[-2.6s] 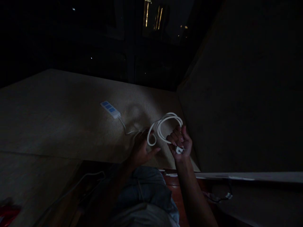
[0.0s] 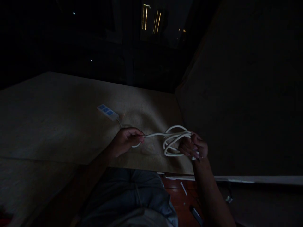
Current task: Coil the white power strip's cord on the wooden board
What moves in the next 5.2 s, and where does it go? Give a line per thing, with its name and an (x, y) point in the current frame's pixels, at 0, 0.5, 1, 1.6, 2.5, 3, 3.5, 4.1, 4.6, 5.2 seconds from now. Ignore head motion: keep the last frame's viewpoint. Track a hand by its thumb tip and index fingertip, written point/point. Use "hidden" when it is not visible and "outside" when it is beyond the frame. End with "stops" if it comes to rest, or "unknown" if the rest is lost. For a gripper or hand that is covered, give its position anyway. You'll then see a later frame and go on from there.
white power strip with cord: (173, 139) (162, 144) (156, 147) (155, 145) (155, 140) (154, 147) (157, 149) (165, 132) (166, 124) (165, 125)
left hand: (146, 138)/(144, 138) (155, 143)/(158, 139) (154, 143)/(153, 150) (153, 138)/(150, 141) (151, 133)/(154, 134) (163, 137)/(157, 138) (166, 132)/(159, 134) (152, 134)/(149, 130) (153, 132)/(152, 129) (149, 130)/(149, 126)
right hand: (192, 137)/(191, 144) (175, 137)/(175, 143) (165, 140)/(164, 144) (167, 140)/(163, 142) (170, 146)/(165, 142) (161, 142)/(158, 127) (156, 140)/(153, 134) (164, 125)/(166, 124) (174, 119)/(176, 121) (174, 121)/(174, 120)

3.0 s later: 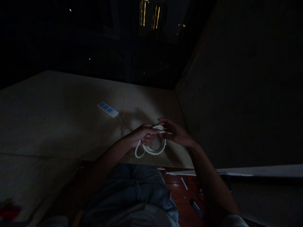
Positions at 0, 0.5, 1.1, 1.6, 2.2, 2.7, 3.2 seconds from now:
white power strip with cord: (153, 141) (156, 143) (164, 127) (165, 120) (164, 121) (177, 117) (170, 121)
left hand: (162, 131)/(157, 133) (165, 126)/(158, 129) (151, 129)/(149, 126) (152, 127)/(152, 125) (148, 126)/(149, 122) (145, 127)/(148, 126) (142, 134)/(146, 133)
right hand: (160, 137)/(157, 122) (156, 135)/(153, 130) (164, 120)/(166, 119) (173, 114)/(175, 116) (173, 116)/(174, 116) (186, 112)/(187, 112) (179, 116)/(180, 120)

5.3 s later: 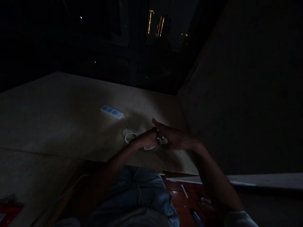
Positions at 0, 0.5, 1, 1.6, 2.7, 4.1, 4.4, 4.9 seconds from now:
white power strip with cord: (151, 143) (154, 148) (158, 139) (168, 132) (175, 127) (156, 132) (156, 132) (159, 134)
right hand: (161, 146)/(151, 120) (160, 146)/(152, 127) (164, 136)/(159, 132) (176, 128)/(178, 128) (185, 125)/(185, 130) (166, 135)/(162, 132) (166, 134)/(163, 138) (161, 130)/(159, 136)

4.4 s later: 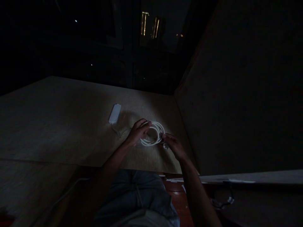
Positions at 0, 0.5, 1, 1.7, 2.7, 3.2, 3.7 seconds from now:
white power strip with cord: (152, 134) (155, 136) (153, 145) (154, 135) (169, 124) (174, 123) (176, 121)
left hand: (154, 123)/(148, 126) (155, 132)/(155, 124) (158, 135)/(156, 142) (148, 127)/(150, 129) (142, 127)/(143, 125) (150, 134)/(150, 128) (156, 135)/(154, 128)
right hand: (163, 135)/(160, 140) (157, 132)/(156, 138) (154, 143)/(157, 146) (159, 133)/(162, 136) (179, 123)/(179, 133) (184, 124)/(181, 133) (185, 121)/(182, 130)

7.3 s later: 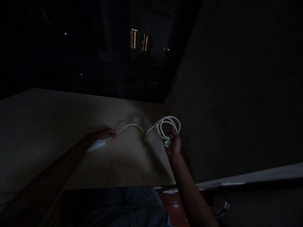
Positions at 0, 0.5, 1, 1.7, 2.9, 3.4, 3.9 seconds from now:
white power strip with cord: (165, 127) (153, 134) (151, 137) (147, 139) (149, 153) (149, 154) (147, 156)
left hand: (117, 136)/(113, 138) (145, 139)/(144, 129) (148, 139)/(145, 135) unknown
right hand: (171, 126)/(171, 132) (160, 134)/(158, 141) (155, 140)/(151, 144) (143, 147)/(142, 143) (150, 146)/(152, 149) (152, 147)/(152, 150) (151, 151)/(151, 155)

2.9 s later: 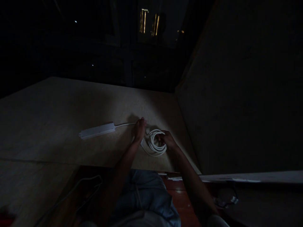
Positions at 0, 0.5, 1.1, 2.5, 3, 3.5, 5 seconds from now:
white power strip with cord: (155, 141) (156, 143) (154, 143) (152, 148) (153, 142) (160, 132) (152, 130)

